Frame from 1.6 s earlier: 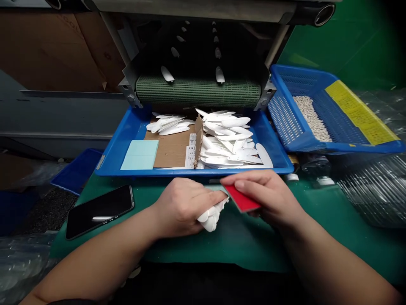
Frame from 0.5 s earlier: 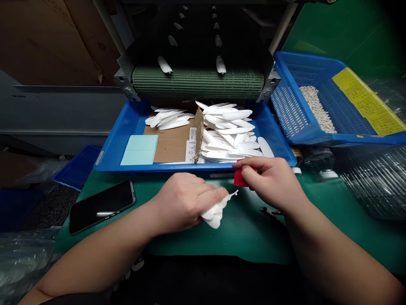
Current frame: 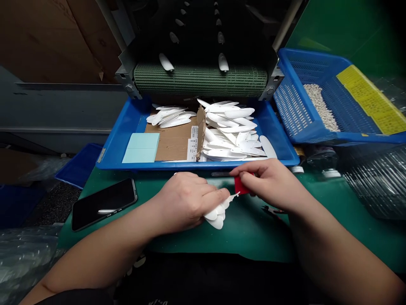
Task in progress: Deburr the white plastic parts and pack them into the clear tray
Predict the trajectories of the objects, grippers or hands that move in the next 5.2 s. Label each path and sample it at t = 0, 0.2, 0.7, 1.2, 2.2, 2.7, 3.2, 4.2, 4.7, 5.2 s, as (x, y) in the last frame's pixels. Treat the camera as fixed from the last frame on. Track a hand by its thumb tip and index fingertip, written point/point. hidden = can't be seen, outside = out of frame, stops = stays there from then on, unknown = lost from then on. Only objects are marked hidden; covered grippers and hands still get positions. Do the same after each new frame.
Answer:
bundle of white plastic parts: (218, 211) (218, 211) (193, 173) (144, 100) (138, 121) (141, 120) (145, 119) (205, 169) (213, 178) (214, 180)
red square deburring pad: (242, 184) (251, 184) (235, 176) (227, 177) (225, 176) (225, 176) (225, 176) (236, 181) (230, 193) (239, 183)
left hand: (216, 205)/(228, 196) (214, 204)/(228, 197) (207, 171)/(205, 162) (148, 105)/(144, 101) (149, 119)/(146, 111) (153, 115)/(146, 110) (155, 119)/(151, 110) (225, 170)/(217, 152) (224, 178)/(219, 162) (219, 186)/(226, 174)
right hand: (243, 178)/(233, 180) (242, 175)/(232, 176) (237, 176)/(225, 174) (231, 177)/(217, 174) (228, 178)/(216, 176) (228, 178)/(216, 178) (228, 178)/(216, 178) (229, 167)/(237, 181) (222, 177)/(227, 192) (232, 176)/(237, 192)

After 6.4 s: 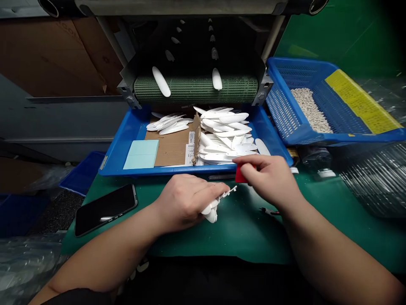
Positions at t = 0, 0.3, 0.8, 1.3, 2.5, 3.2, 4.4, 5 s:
bundle of white plastic parts: (213, 206) (212, 211) (214, 212) (216, 213) (216, 213) (209, 195) (169, 139) (178, 141)
red square deburring pad: (242, 173) (245, 173) (244, 176) (238, 186) (244, 192) (228, 205) (230, 179) (229, 185)
left hand: (214, 202)/(228, 192) (215, 203)/(228, 193) (216, 206)/(229, 196) (216, 205)/(229, 199) (215, 206)/(227, 200) (222, 205)/(218, 185) (168, 145)/(175, 134) (201, 140)/(183, 119)
right hand: (244, 175)/(232, 170) (245, 172)/(232, 168) (247, 174)/(235, 173) (244, 176)/(232, 175) (240, 182)/(228, 179) (216, 194)/(226, 206) (223, 176)/(231, 189) (217, 191)/(220, 196)

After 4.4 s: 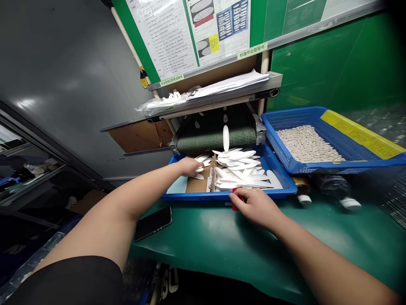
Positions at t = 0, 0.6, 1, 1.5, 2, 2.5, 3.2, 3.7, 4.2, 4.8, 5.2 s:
bundle of white plastic parts: (197, 172) (198, 172) (215, 191) (221, 203) (223, 209) (224, 219) (225, 221) (225, 223) (225, 226) (227, 231) (227, 229)
red square deburring pad: (236, 199) (232, 201) (230, 222) (234, 232) (244, 197) (247, 195) (242, 198) (242, 201) (241, 208) (247, 208) (242, 210)
left hand: (197, 177)/(202, 169) (209, 171)/(202, 160) (223, 189)/(217, 180) (224, 205)/(225, 197) (225, 213)/(230, 208) (222, 218)/(230, 209) (223, 218)/(232, 212) (224, 220)/(232, 214) (225, 221)/(232, 216) (226, 223)/(233, 219) (224, 222)/(232, 219)
right hand: (230, 196)/(239, 208) (222, 203)/(228, 211) (219, 206)/(229, 222) (222, 221)/(235, 236) (237, 188)/(234, 189) (238, 191)/(236, 190) (239, 196)/(236, 195) (240, 197)/(235, 195) (242, 200)/(236, 201) (244, 204)/(239, 206) (240, 203)/(236, 205)

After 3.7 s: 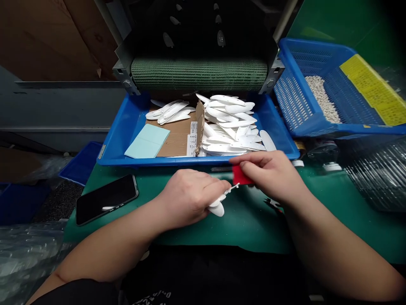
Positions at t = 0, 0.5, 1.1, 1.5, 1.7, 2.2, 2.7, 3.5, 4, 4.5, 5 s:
bundle of white plastic parts: (218, 203) (218, 208) (220, 212) (219, 208) (219, 211) (219, 237) (210, 229) (209, 187) (152, 121) (168, 105) (164, 111)
red square deburring pad: (242, 174) (241, 183) (244, 181) (242, 184) (254, 181) (241, 185) (239, 184) (232, 208) (229, 182) (229, 186) (229, 186)
left hand: (215, 198)/(229, 191) (218, 200)/(229, 194) (218, 202)/(229, 196) (214, 199)/(226, 196) (220, 203)/(231, 198) (231, 219)/(233, 218) (225, 216)/(234, 208) (228, 181)/(217, 175) (171, 108)/(158, 95) (172, 110)/(172, 101) (162, 114)/(165, 106)
right hand: (242, 168)/(231, 165) (245, 172)/(232, 173) (243, 176)/(233, 177) (240, 177)/(231, 177) (250, 177)/(242, 179) (239, 188)/(234, 193) (236, 188)/(235, 194) (216, 198)/(228, 208) (222, 179)/(228, 191) stops

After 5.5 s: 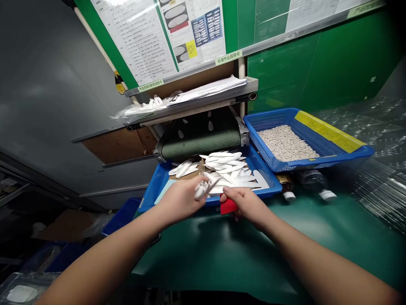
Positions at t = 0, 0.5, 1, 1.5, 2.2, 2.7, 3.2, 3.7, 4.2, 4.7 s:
bundle of white plastic parts: (202, 189) (202, 205) (209, 216) (212, 220) (215, 233) (214, 238) (218, 240) (213, 219) (201, 215) outside
red square deburring pad: (229, 205) (234, 211) (228, 223) (234, 212) (244, 206) (242, 206) (240, 212) (238, 211) (238, 230) (302, 220)
left hand: (203, 196)/(208, 185) (214, 203)/(210, 190) (216, 216)/(216, 210) (214, 226)/(220, 221) (215, 227)/(220, 221) (215, 227)/(220, 222) (215, 230)/(222, 227) (213, 224)/(218, 216) (210, 208)/(205, 198) outside
right hand: (220, 189)/(221, 204) (221, 195)/(228, 208) (215, 211)/(226, 224) (223, 196)/(222, 199) (232, 200)/(227, 200) (233, 201)/(228, 201) (235, 207)/(229, 210) (231, 206)/(227, 211) (232, 232)/(235, 238) (301, 225)/(294, 209)

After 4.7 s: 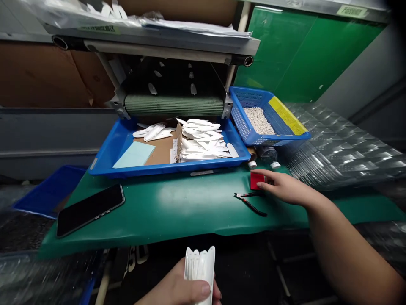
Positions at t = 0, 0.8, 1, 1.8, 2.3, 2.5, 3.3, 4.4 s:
bundle of white plastic parts: (199, 276) (161, 225) (167, 210) (171, 201) stops
red and black cutting pliers: (249, 201) (251, 206) (238, 202) (194, 204) stops
left hand: (212, 293)/(214, 285) (170, 213)/(171, 211) (175, 200)/(175, 199) (184, 190)/(178, 194) (186, 190)/(179, 194) (186, 191)/(180, 195) (183, 189)/(179, 191) (182, 191)/(179, 191)
right hand: (259, 183)/(255, 173) (253, 214)/(249, 200) (236, 209)/(231, 201) (198, 203)/(189, 197) (199, 205)/(190, 198) (198, 206)/(191, 199) (199, 205)/(190, 199) (197, 208)/(189, 201)

